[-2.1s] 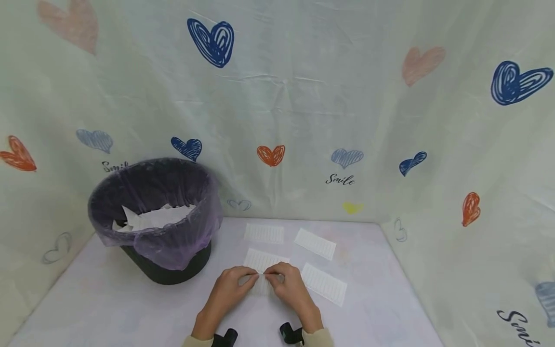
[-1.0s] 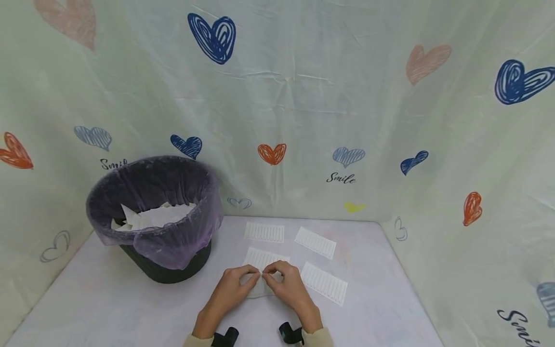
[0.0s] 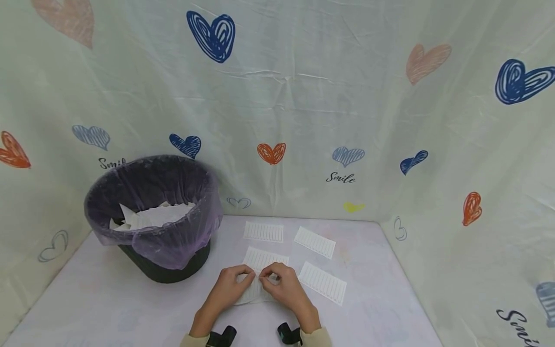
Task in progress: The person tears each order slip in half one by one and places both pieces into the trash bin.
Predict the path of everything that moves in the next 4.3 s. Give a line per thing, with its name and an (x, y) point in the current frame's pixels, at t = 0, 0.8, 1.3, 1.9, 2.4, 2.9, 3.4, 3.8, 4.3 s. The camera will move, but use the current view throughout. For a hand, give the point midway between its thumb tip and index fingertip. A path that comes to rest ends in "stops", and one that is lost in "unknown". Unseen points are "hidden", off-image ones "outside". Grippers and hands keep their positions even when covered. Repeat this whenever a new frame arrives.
white printed order slip: (258, 290) (260, 283) (258, 284) (259, 282) (261, 277) stops
left hand: (253, 278) (246, 275) (241, 278) (239, 278) stops
right hand: (257, 281) (271, 270) (274, 272) (274, 272) (277, 270) (280, 268) stops

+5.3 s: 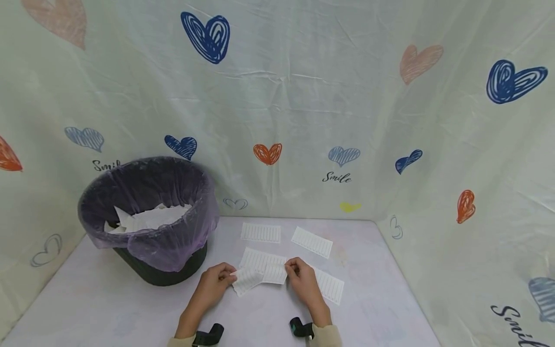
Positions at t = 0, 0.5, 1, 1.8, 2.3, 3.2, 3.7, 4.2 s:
white printed order slip: (258, 279) (245, 284) (246, 282) (245, 282) (246, 282) (243, 282) (242, 280) (242, 277)
half of a white order slip: hidden (280, 274) (279, 273) (280, 273) (282, 272) (280, 265) (279, 258) (276, 245)
left hand: (231, 279) (231, 279) (230, 276) (230, 277) (230, 273) (227, 274) (226, 270) (226, 267)
right hand: (283, 270) (287, 267) (286, 266) (287, 266) (288, 263) (287, 255) (285, 248) (282, 239)

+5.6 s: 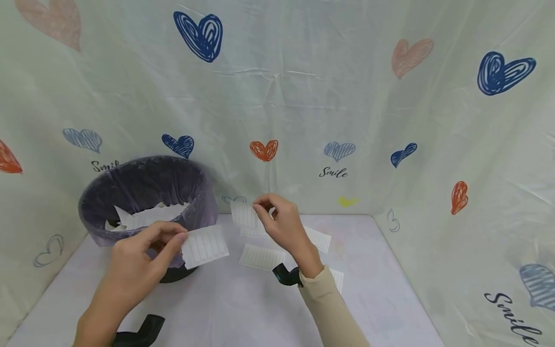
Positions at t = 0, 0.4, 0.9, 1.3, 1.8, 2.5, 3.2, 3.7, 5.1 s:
white printed order slip: (205, 246) (177, 231) (151, 220) (140, 203) (138, 196) (138, 210) (133, 215) (144, 218) hidden
half of a white order slip: (245, 215) (225, 205) (200, 201) (193, 196) (180, 188) (176, 186) (168, 187) (170, 190) hidden
left hand: (178, 239) (147, 234) (114, 223) (98, 201) (101, 197) (107, 203) (106, 209) (103, 206) (214, 238)
right hand: (250, 208) (234, 194) (207, 188) (198, 182) (185, 173) (183, 172) (177, 181) (179, 182) (236, 192)

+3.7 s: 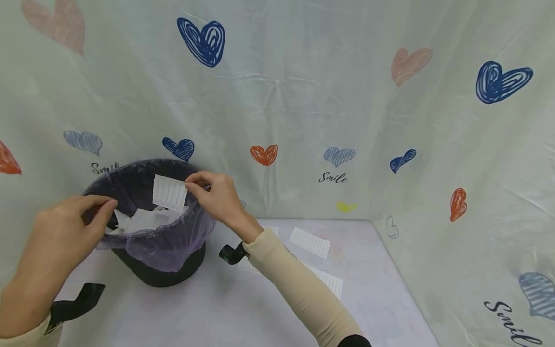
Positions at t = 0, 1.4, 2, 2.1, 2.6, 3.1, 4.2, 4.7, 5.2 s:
white printed order slip: (260, 263) (260, 263) (260, 263) (260, 263) (261, 263) (258, 271) (255, 280) (254, 284) (252, 285)
left hand: (102, 209) (213, 242) (239, 259) (239, 262) (244, 267) (243, 269) (241, 272) (246, 276) (246, 279)
right hand: (179, 185) (236, 196) (266, 237) (266, 247) (268, 265) (265, 275) (260, 276) (252, 278) (251, 277)

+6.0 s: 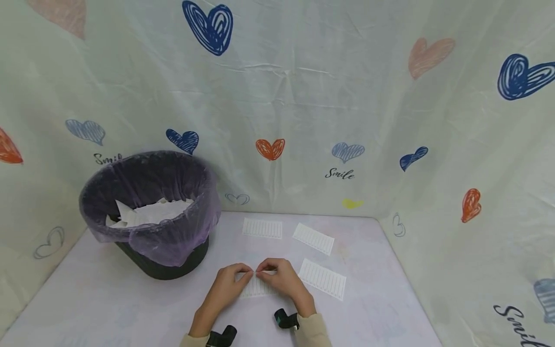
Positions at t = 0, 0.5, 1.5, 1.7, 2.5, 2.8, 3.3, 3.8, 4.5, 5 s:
white printed order slip: (256, 285) (255, 285) (255, 277) (254, 277) (255, 276) stops
left hand: (250, 276) (248, 277) (238, 271) (234, 269) stops
right hand: (252, 276) (251, 278) (267, 266) (271, 267) stops

